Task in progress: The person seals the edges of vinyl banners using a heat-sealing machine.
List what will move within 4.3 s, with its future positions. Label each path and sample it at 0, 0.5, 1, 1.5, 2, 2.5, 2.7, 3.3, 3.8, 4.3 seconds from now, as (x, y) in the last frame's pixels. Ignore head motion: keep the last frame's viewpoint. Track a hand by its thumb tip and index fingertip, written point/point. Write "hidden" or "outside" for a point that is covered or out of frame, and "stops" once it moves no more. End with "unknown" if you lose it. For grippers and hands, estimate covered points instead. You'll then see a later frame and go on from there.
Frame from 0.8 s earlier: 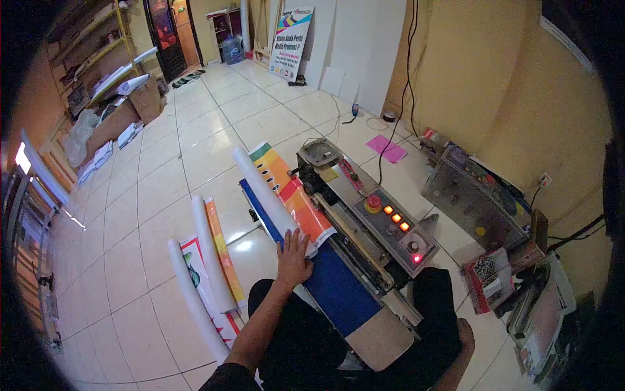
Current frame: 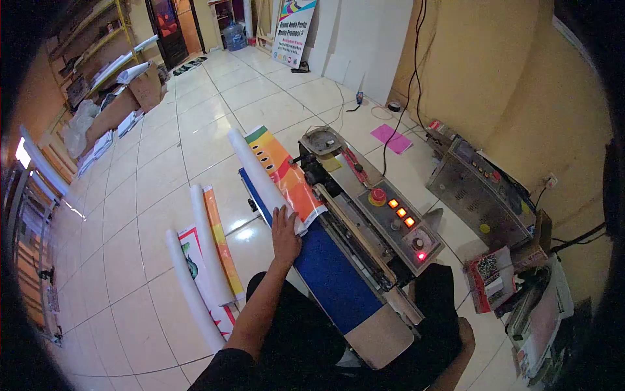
rolled banner with green, yellow and orange stripes: (274, 179) (268, 173) (266, 167) (263, 164) (257, 161) (221, 200) (225, 204) stops
rolled white banner with red border and green picture: (199, 286) (199, 286) (199, 286) (199, 286) (199, 286) (199, 286) (199, 286) (199, 286) (186, 283) (203, 277)
left hand: (294, 235)/(295, 214) (288, 225)/(290, 205) (283, 214)/(275, 190) (277, 206)/(270, 182) (265, 188)/(249, 170) (230, 247)/(224, 230) (213, 260)/(206, 240) (163, 291)/(157, 279) stops
right hand: (459, 318)/(454, 319) (458, 324)/(451, 324) (461, 318)/(452, 315) (463, 319)/(453, 314) (468, 313)/(459, 307) (490, 286)/(490, 275) (491, 301)/(496, 285) (193, 219)/(197, 201) (178, 290)/(190, 272) (196, 290)/(203, 265)

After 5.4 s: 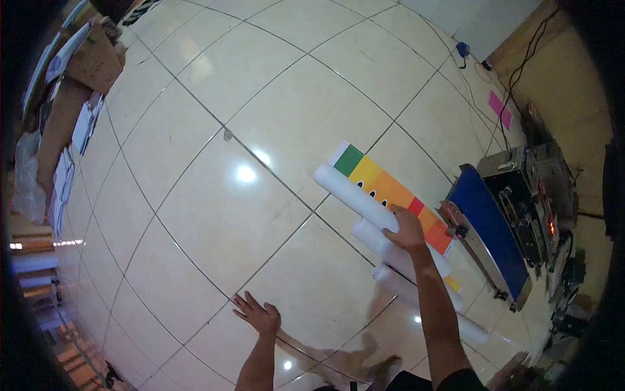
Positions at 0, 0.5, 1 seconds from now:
rolled banner with green, yellow and orange stripes: (393, 207) (364, 263) (319, 374)
left hand: (266, 304)/(245, 292) (265, 303)/(244, 292) (265, 332)/(261, 317)
right hand: (387, 232)/(394, 207) (372, 300)/(374, 279) (292, 382)/(313, 381)

